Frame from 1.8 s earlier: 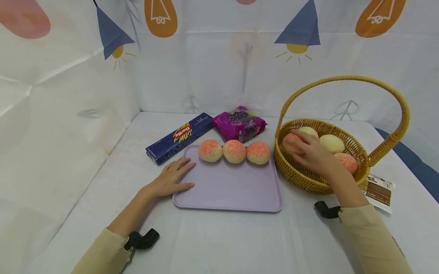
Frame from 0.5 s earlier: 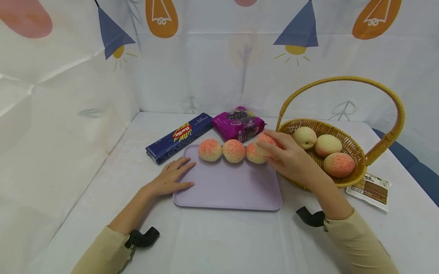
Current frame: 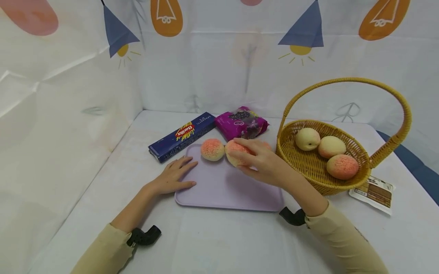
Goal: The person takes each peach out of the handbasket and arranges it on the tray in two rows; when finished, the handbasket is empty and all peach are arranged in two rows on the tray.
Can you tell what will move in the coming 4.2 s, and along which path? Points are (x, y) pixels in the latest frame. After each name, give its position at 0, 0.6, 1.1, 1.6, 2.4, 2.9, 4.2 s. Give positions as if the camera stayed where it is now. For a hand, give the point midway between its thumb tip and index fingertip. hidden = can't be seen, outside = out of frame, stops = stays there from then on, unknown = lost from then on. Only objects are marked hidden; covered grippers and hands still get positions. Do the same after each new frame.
pink and cream peach: (237, 153) (208, 168) (203, 172) stops
right hand: (235, 163) (204, 177) (198, 180) (196, 180) (199, 176) (220, 161) (289, 135)

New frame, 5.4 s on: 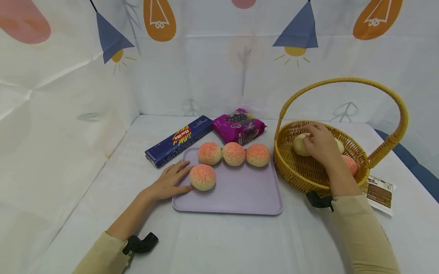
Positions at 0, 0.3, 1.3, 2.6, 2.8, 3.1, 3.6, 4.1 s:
pink and cream peach: (304, 145) (311, 158) (307, 159) (305, 160) (305, 160) (303, 156) (298, 152) (287, 149)
right hand: (307, 132) (311, 134) (305, 164) (301, 165) (301, 164) (300, 161) (295, 158) (284, 156)

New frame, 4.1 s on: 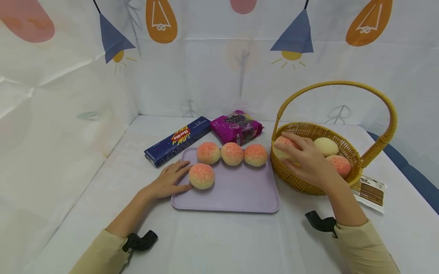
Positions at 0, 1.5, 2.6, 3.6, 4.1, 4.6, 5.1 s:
pink and cream peach: (284, 148) (253, 158) (233, 173) (226, 177) stops
right hand: (281, 155) (250, 166) (230, 182) (222, 187) (220, 187) (222, 183) (241, 163)

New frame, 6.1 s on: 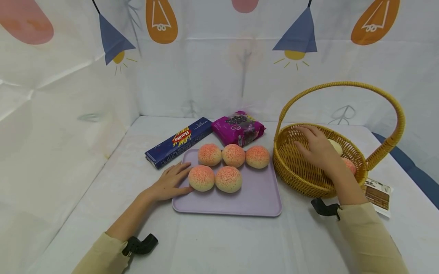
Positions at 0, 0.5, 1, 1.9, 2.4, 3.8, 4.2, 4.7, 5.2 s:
pink and cream peach: (333, 148) (328, 149) (324, 150) (296, 146) (296, 146) (292, 154) (292, 154) (295, 148) (295, 143)
right hand: (298, 136) (313, 138) (321, 144) (302, 145) (299, 147) (289, 160) (288, 160) (291, 153) (289, 150)

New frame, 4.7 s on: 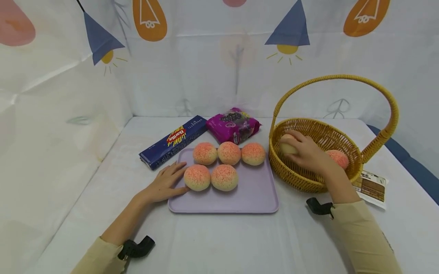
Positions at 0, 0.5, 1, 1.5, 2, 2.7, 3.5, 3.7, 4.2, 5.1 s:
pink and cream peach: (289, 145) (289, 141) (274, 148) (260, 159) (256, 165) (251, 175) (245, 178) stops
right hand: (286, 150) (284, 147) (270, 156) (257, 168) (252, 176) (247, 185) (241, 190) stops

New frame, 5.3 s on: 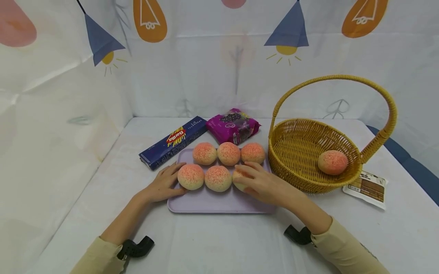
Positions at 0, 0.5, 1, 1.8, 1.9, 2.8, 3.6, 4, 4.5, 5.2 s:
pink and cream peach: (333, 162) (333, 162) (333, 162) hidden hidden (324, 165) (318, 162) (317, 160) (312, 154) (288, 154)
right hand: (241, 189) (246, 177) (267, 165) (313, 157) (317, 157) (318, 162) (310, 163) (310, 161) (305, 155) (282, 158)

